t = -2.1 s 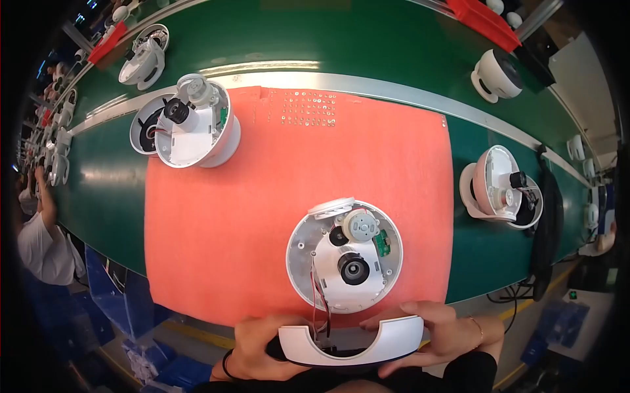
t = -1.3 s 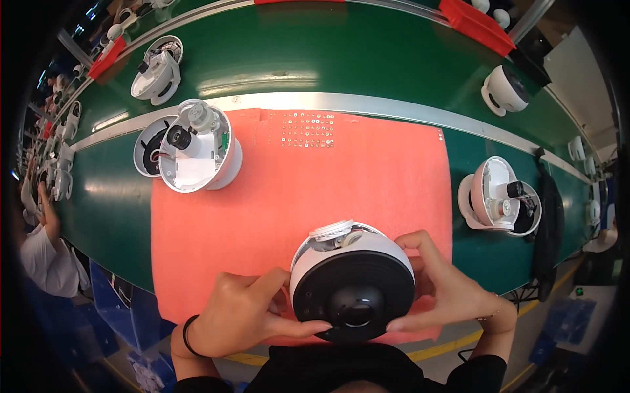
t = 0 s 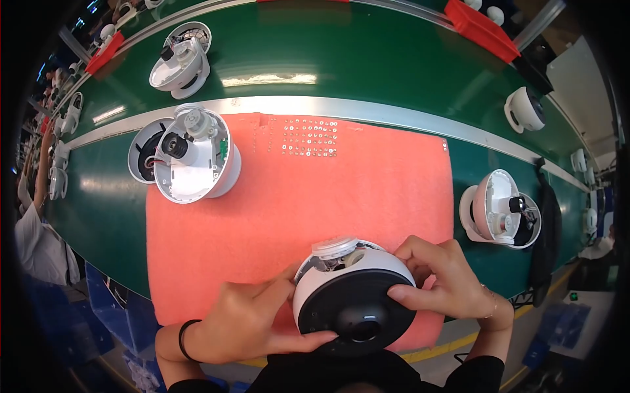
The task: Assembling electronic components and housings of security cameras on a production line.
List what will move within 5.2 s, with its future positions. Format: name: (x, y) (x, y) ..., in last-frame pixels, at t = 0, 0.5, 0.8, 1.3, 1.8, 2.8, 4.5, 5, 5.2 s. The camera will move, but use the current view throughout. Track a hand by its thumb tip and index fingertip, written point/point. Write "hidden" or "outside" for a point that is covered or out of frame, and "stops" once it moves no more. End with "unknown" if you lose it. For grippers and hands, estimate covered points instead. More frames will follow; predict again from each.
white camera body with stand: (343, 261) (343, 262) (347, 260) (353, 264) (347, 254) (372, 55) (484, 89) stops
black-faced camera front cover: (355, 305) (352, 307) (354, 308) (358, 311) (352, 303) (322, 113) (494, 72) stops
white camera body with stand: (179, 69) (179, 69) (179, 69) (179, 69) (179, 69) (179, 69) (371, 117) (342, 275) (344, 264)
black-faced camera front cover: (192, 36) (192, 36) (192, 36) (192, 36) (192, 36) (192, 36) (491, 182) (394, 358) (393, 316)
left hand: (328, 341)/(293, 297) (317, 325)/(272, 301) (319, 320)/(277, 295) (317, 318)/(276, 296) (304, 301)/(271, 273) (222, 71)/(284, 48) (334, 49)/(359, 68) (401, 256)/(383, 251) (429, 237)/(408, 236)
right hand: (391, 294)/(396, 270) (379, 281)/(399, 262) (381, 285)/(404, 254) (359, 362)/(334, 341) (369, 306)/(376, 239) (334, 182)/(438, 61) (494, 222)/(499, 228) (423, 345)/(423, 320) (418, 334)/(423, 278)

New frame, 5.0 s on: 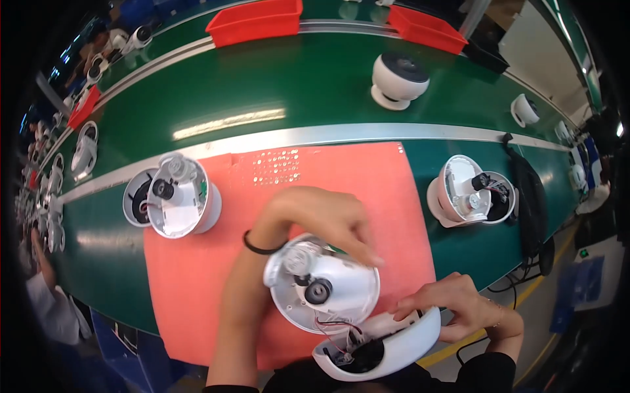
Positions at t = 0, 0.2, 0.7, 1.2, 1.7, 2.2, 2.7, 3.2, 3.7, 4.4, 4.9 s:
white camera body with stand: (323, 283) (323, 273) (323, 273) (323, 273) (320, 266) (320, 261) (318, 261) (327, 259) (286, 133) (319, 91) (372, 75)
black-faced camera front cover: (377, 346) (366, 308) (344, 293) (344, 292) (338, 293) (339, 290) (337, 292) (341, 296) (299, 221) (337, 59) (377, 53)
left hand: (370, 255)/(356, 255) (393, 232)/(378, 237) (315, 347)/(287, 310) (332, 346)/(298, 312) (328, 335)/(282, 331) (327, 330)/(280, 329) (325, 326)/(275, 329) (336, 319)/(302, 242) (250, 230)/(256, 161) (244, 131)/(263, 133) (174, 235)/(170, 217)
right hand: (413, 333)/(404, 309) (401, 323)/(393, 269) (389, 305)/(380, 274) (391, 301)/(376, 272) (372, 275)/(392, 266) (375, 271)/(393, 256) (373, 321)/(335, 310) (365, 304)/(346, 229) (331, 252)/(337, 126) (347, 73)/(332, 81) (337, 91)/(356, 98)

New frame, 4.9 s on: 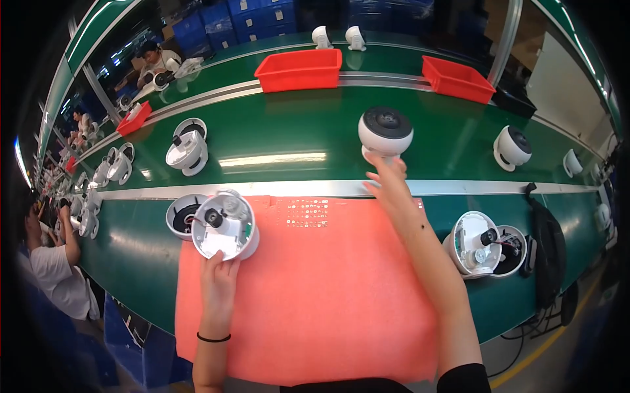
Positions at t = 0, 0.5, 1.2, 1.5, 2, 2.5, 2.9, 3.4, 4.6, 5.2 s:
white camera body with stand: (224, 227) (258, 285) (242, 291) (265, 307) (296, 320) (296, 320) (296, 320) (265, 298) (282, 300) (284, 278)
black-faced camera front cover: (183, 216) (311, 222) (331, 263) (279, 386) (304, 345) (266, 336) (257, 331) (255, 322) (280, 328) (287, 323)
left hand: (214, 252)/(213, 237) (209, 257)/(238, 258) (218, 240)/(255, 248) (303, 315)/(301, 309) (264, 358)/(266, 339) (272, 380)/(268, 342) (267, 367)/(241, 338) (263, 358)/(225, 347) (279, 355)/(242, 345) (282, 339)/(259, 265)
right hand: (368, 151)/(386, 156) (360, 240)/(335, 235) (380, 265)/(372, 272) (344, 391)/(329, 379) (361, 372)/(361, 327) (317, 358)/(312, 317) (299, 325)/(305, 305) (284, 296)/(301, 288) (311, 359)/(303, 332) (295, 320)/(306, 244)

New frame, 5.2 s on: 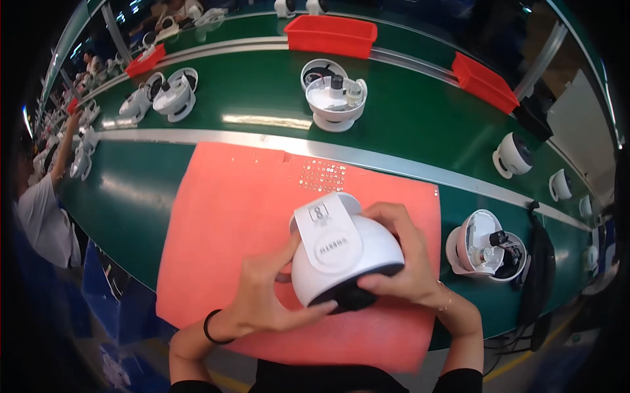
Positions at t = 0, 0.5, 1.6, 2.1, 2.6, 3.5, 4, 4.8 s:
white camera body with stand: (340, 246) (348, 184) (366, 98) (301, 108) (286, 76) (334, 106) stops
black-faced camera front cover: (354, 291) (318, 240) (325, 105) (293, 87) (317, 83) (454, 103) stops
white camera body with stand: (337, 101) (337, 101) (337, 101) (337, 101) (414, 116) (420, 190) (335, 256) (327, 253)
black-faced camera front cover: (322, 75) (322, 75) (322, 75) (322, 75) (322, 75) (325, 233) (247, 320) (345, 307)
left hand: (329, 308)/(314, 230) (292, 254)/(297, 171) (280, 96)/(315, 95) (277, 88)/(292, 94) (324, 106)/(271, 87) (265, 189)/(301, 192) (210, 290)/(259, 291) (299, 279)/(292, 225)
right hand: (352, 289)/(367, 215) (343, 254)/(371, 153) (355, 113)/(360, 92) (391, 115)/(375, 124) (419, 126)/(421, 127) (467, 195)/(438, 180) (373, 250)/(358, 227) (379, 321)/(386, 274)

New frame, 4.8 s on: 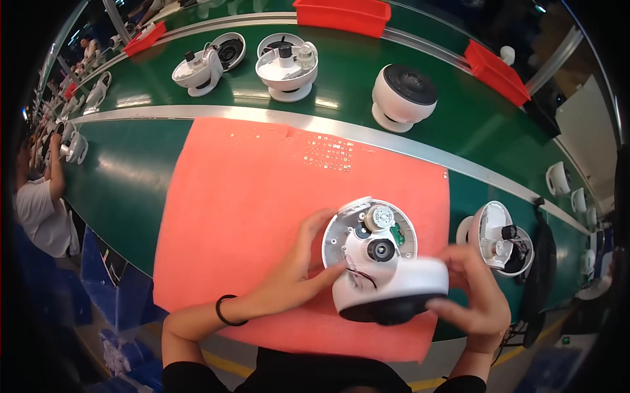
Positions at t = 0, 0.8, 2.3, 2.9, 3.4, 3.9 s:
white camera body with stand: (369, 241) (339, 281) (291, 265) (271, 241) (213, 70) (217, 56)
black-faced camera front cover: (391, 294) (362, 322) (296, 311) (286, 303) (97, 117) (162, 31)
left hand: (344, 268)/(333, 213) (298, 337)/(317, 311) (251, 324)/(223, 294) (258, 312)/(249, 197) (137, 111)/(189, 78) (164, 48)/(196, 45)
right hand: (423, 306)/(430, 262) (404, 324)/(401, 284) (305, 358)/(267, 326) (274, 306)/(323, 198) (190, 179)/(257, 48) (352, 71)/(348, 78)

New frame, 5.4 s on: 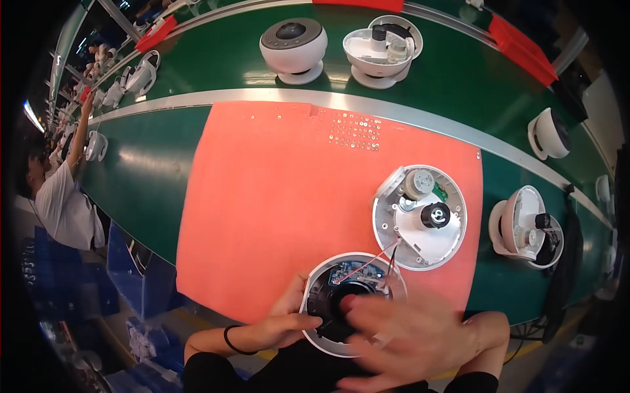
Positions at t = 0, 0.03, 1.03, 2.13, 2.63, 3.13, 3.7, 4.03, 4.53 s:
white camera body with stand: (418, 217) (418, 217) (418, 217) (390, 219) (389, 219) (386, 221) (382, 231) (367, 158) (378, 49)
black-faced camera front cover: (352, 303) (356, 299) (419, 286) (404, 256) (404, 254) (399, 262) (388, 283) (362, 221) (325, 63)
left hand: (321, 319)/(327, 275) (321, 320)/(327, 275) (339, 292)/(349, 257) (356, 291)/(317, 265) (353, 291)/(309, 263) (350, 290)/(308, 262) (358, 289)/(358, 201) (325, 233)/(326, 145) (281, 27)/(322, 26)
right hand: (346, 375)/(353, 342) (347, 366)/(348, 342) (457, 293)/(452, 250) (424, 245)/(437, 236) (400, 303)/(389, 272) (396, 311)/(372, 280) (377, 291)/(405, 208) (355, 242)/(414, 127) (337, 107)/(412, 36)

